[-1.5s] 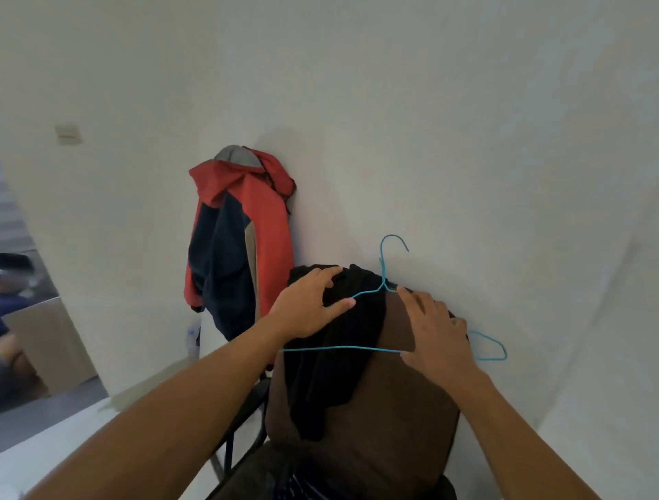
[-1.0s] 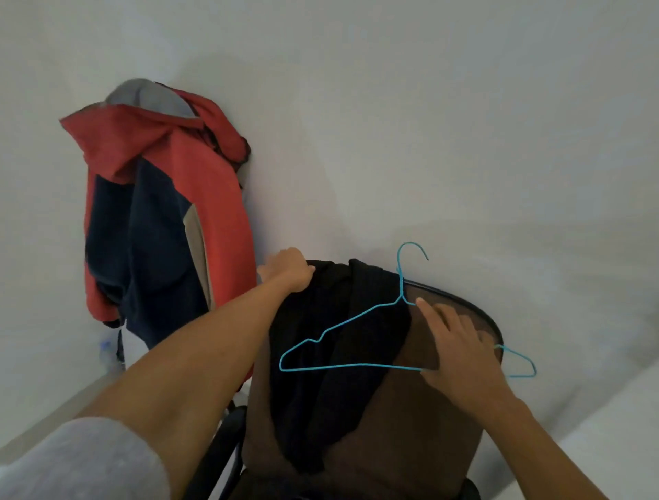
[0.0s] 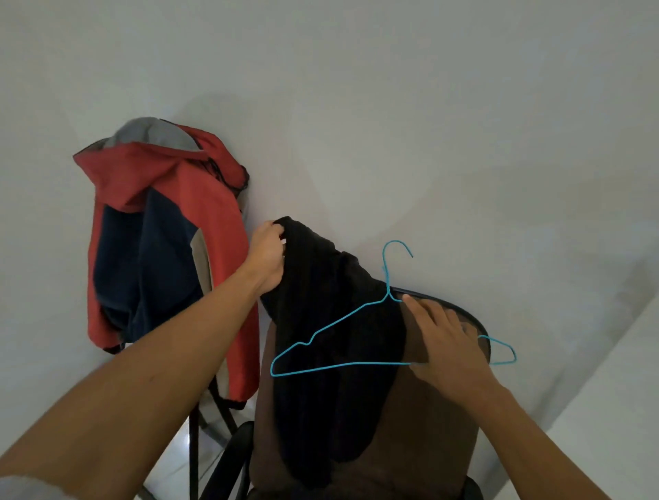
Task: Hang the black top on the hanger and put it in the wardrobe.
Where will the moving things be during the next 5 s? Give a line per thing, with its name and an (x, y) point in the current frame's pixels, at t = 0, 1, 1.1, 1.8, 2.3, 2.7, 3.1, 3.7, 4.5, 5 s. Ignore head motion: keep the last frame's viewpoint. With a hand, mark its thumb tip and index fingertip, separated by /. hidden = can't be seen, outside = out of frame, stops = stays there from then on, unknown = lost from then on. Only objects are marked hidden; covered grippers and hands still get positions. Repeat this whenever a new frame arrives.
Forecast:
teal wire hanger: (388, 312) outside outside hidden outside hidden hidden hidden hidden hidden
black long-sleeved top: (329, 345) (510, 473) outside outside (635, 469) outside outside outside outside outside
left hand: (285, 232)/(293, 230) (598, 199)/(564, 217) outside/(657, 247) outside (481, 369)/(514, 372) outside outside outside outside outside
right hand: (411, 364)/(408, 293) outside outside unknown

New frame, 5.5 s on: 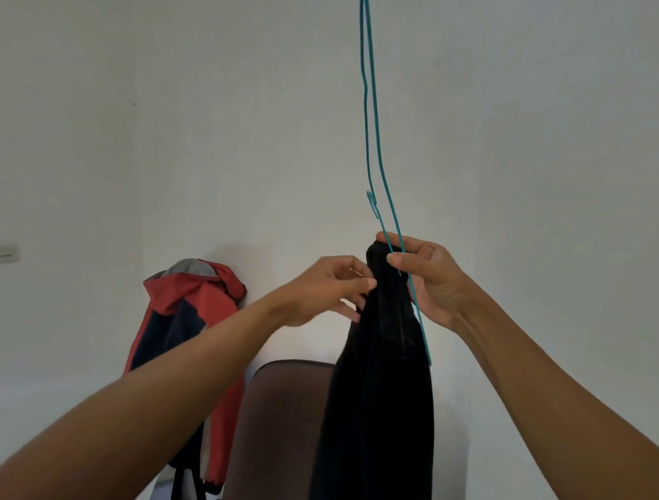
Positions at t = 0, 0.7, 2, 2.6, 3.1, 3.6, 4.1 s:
teal wire hanger: (382, 206) (397, 219) (375, 233) (440, 272) (382, 254) (396, 246) (354, 218)
black long-sleeved top: (383, 387) (359, 368) (364, 381) (309, 384) (332, 363) (328, 360) (300, 354)
left hand: (372, 282)/(370, 286) (346, 236)/(359, 249) (308, 268)/(320, 259) (298, 269)/(321, 255) (360, 251)/(377, 219) (355, 275)/(376, 226) (330, 258)/(337, 205)
right hand: (389, 266)/(371, 242) (411, 286)/(382, 265) (407, 304)/(381, 277) (449, 328)/(471, 268) (373, 299)/(412, 248) (387, 294)/(422, 244) (384, 338)/(377, 339)

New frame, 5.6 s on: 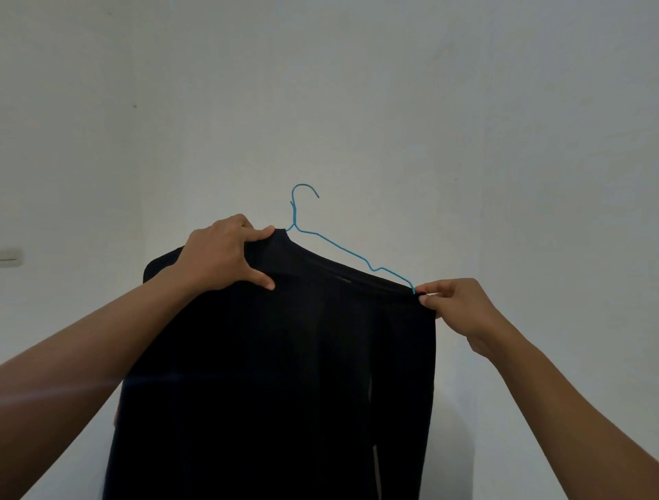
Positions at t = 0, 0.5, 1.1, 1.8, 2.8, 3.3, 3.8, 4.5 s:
teal wire hanger: (295, 237) (308, 237) (342, 230) (375, 253) (391, 240) (358, 221) (338, 215) (317, 204)
black long-sleeved top: (278, 376) (286, 375) (343, 371) (337, 381) (387, 380) (353, 372) (329, 373) (329, 366)
left hand: (279, 284)/(273, 226) (266, 294)/(273, 232) (324, 281)/(318, 216) (285, 252)/(287, 255) (326, 247)/(331, 255) (290, 229)/(298, 236) (273, 222)/(281, 228) (253, 218)/(262, 223)
right hand: (423, 300)/(412, 294) (423, 286)/(419, 275) (375, 243)/(376, 229) (386, 241)/(385, 246) (397, 231)/(395, 227) (468, 254)/(455, 266) (447, 294)/(463, 271) (483, 257)/(482, 250)

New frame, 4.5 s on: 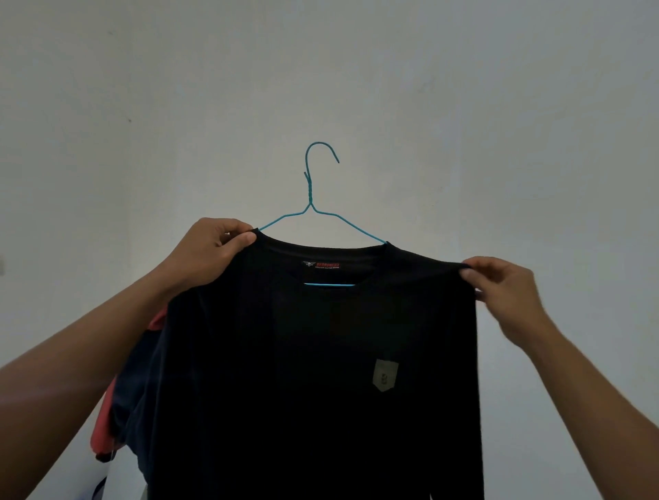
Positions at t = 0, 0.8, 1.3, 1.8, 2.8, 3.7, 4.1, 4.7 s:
teal wire hanger: (311, 223) (357, 242) (448, 234) hidden hidden hidden hidden hidden
black long-sleeved top: (319, 373) (359, 403) (424, 469) outside hidden hidden hidden hidden
left hand: (252, 234)/(260, 238) (289, 251)/(299, 254) (391, 345)/(359, 238) outside unknown
right hand: (460, 273)/(458, 267) (385, 323)/(405, 243) (492, 341)/(523, 227) unknown

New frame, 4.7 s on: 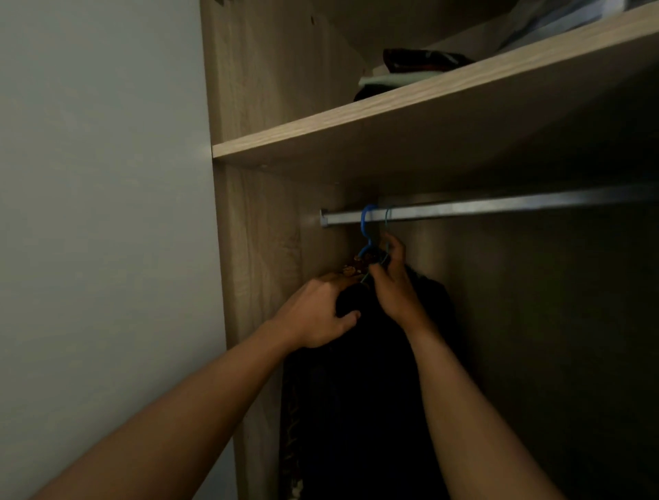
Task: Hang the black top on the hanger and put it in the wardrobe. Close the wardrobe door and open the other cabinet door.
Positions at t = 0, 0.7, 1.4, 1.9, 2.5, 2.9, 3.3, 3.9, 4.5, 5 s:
teal wire hanger: (385, 260) (346, 263) (347, 251) (347, 251) (347, 251) hidden hidden hidden hidden hidden
black long-sleeved top: (369, 397) (339, 405) (360, 458) (360, 458) (360, 458) hidden hidden hidden hidden hidden
white wardrobe door: (108, 237) (108, 237) (108, 237) (108, 237) outside outside outside outside hidden hidden
left hand: (361, 312)/(361, 281) (320, 316)/(314, 282) (233, 405)/(215, 316) unknown
right hand: (375, 263)/(384, 237) (347, 260)/(341, 243) (319, 283)/(315, 256) unknown

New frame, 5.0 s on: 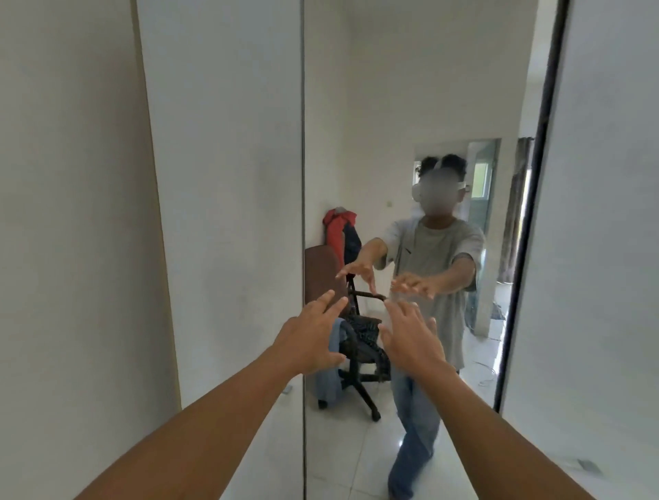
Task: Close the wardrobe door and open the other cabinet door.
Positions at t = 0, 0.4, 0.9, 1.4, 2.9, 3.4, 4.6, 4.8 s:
glossy white cabinet door: (597, 247) (597, 247) (597, 247) outside hidden hidden hidden hidden
left hand: (349, 355)/(345, 292) (464, 466)/(451, 376) outside/(562, 443) outside/(544, 438) unknown
right hand: (383, 322)/(387, 298) (510, 440)/(511, 404) (617, 497)/(609, 462) (593, 495)/(579, 462) unknown

